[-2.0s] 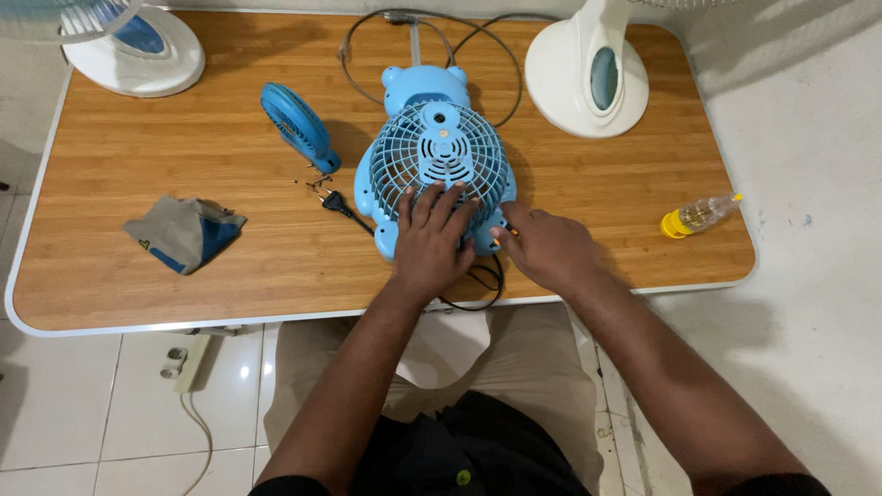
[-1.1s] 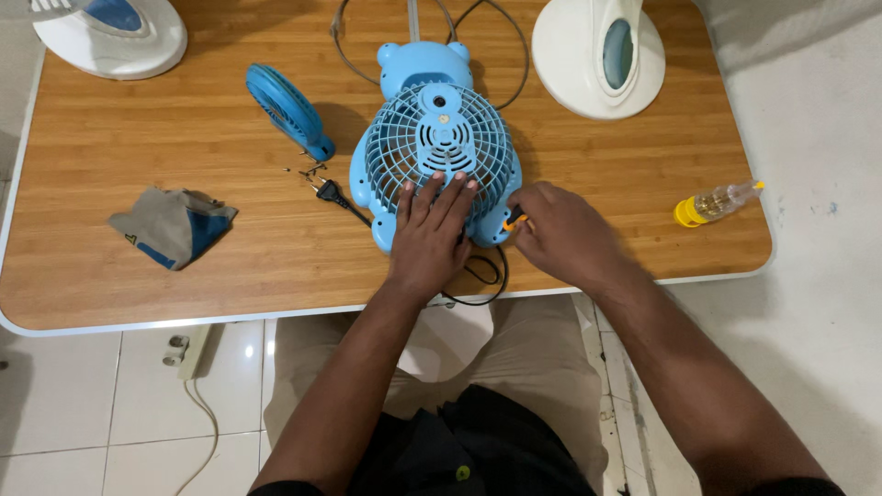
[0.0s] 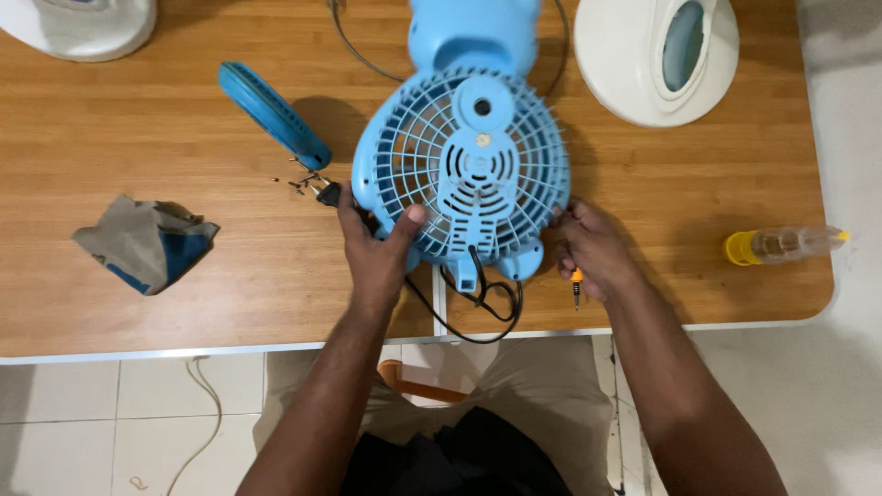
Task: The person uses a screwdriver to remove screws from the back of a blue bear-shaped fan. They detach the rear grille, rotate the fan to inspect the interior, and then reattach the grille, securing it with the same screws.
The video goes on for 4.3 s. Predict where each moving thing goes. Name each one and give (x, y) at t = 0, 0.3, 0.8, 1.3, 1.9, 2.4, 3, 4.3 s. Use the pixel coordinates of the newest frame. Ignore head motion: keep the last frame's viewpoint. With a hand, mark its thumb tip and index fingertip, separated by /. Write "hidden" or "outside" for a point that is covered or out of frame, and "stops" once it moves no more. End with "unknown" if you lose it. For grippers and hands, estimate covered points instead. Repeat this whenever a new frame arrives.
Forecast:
blue bear-shaped fan: (464, 154) (495, 121) (523, 125) (550, 117) (562, 123) (486, 149) (472, 158) (464, 170)
orange and black screwdriver: (576, 277) (620, 273) (648, 272) (646, 282) (655, 285) (593, 268) (602, 242) (435, 269)
left hand: (417, 208)/(355, 176) (408, 193)/(367, 149) (312, 206)/(373, 151) (291, 217)/(382, 151) (301, 226)/(386, 155) (411, 217)/(385, 187) (415, 245)/(377, 201) (433, 286)/(401, 237)
right hand: (551, 212)/(544, 215) (608, 195)/(602, 190) (648, 181)/(634, 181) (656, 190)/(640, 188) (682, 186)/(661, 201) (585, 199)/(572, 213) (613, 190)/(605, 185) (430, 272)/(437, 245)

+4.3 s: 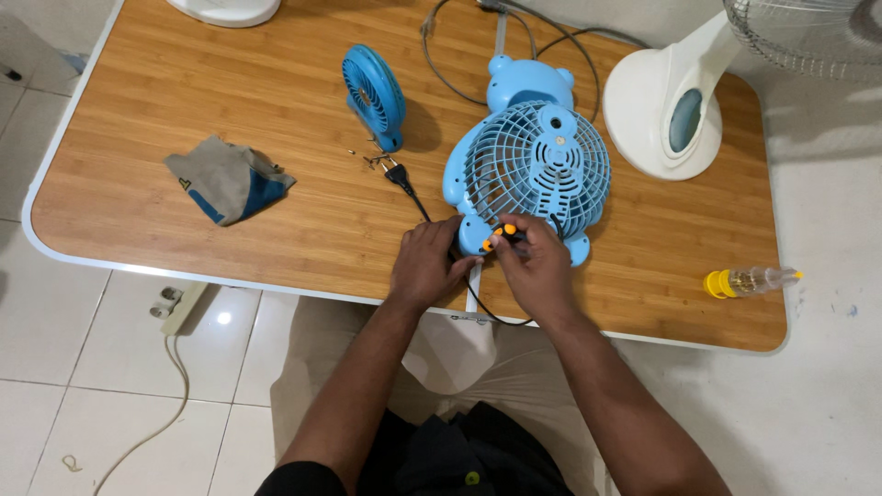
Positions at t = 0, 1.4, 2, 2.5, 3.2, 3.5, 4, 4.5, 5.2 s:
orange and black screwdriver: (498, 237) (500, 238) (489, 254) (486, 249) hidden hidden hidden hidden hidden
left hand: (480, 261)/(461, 215) (484, 254)/(485, 237) (487, 265)/(463, 216) stops
right hand: (494, 238)/(502, 218) (486, 244)/(498, 225) (489, 258)/(495, 248) (487, 253)/(497, 231) (496, 251)/(499, 241) (494, 252)/(507, 236) (498, 254)/(507, 251) (501, 250)/(499, 240) (504, 250)/(506, 246)

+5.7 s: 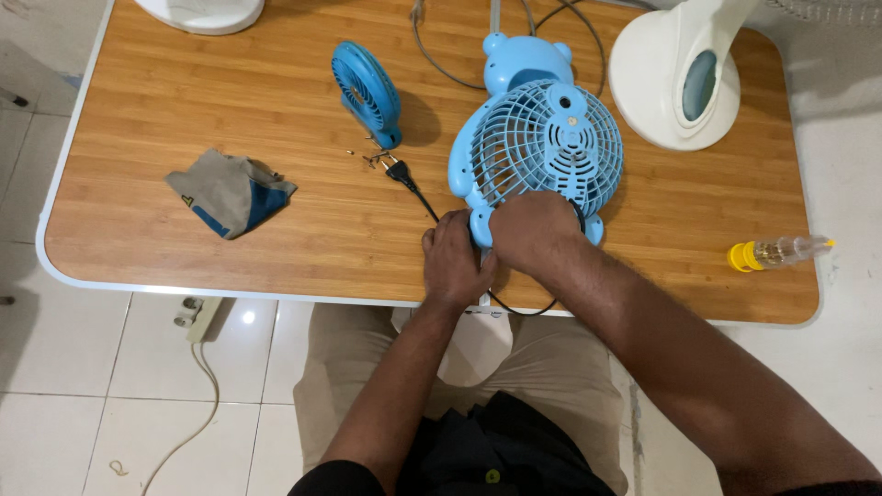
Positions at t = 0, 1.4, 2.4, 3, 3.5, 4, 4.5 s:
orange and black screwdriver: hidden (500, 208) hidden hidden (487, 245) (478, 245) (478, 243)
right hand: (509, 247)/(517, 239) (508, 218)/(516, 211) (488, 222)/(481, 205) (497, 225)/(486, 202) (501, 233)/(491, 219) (499, 236)/(490, 228) (497, 226)/(488, 222)

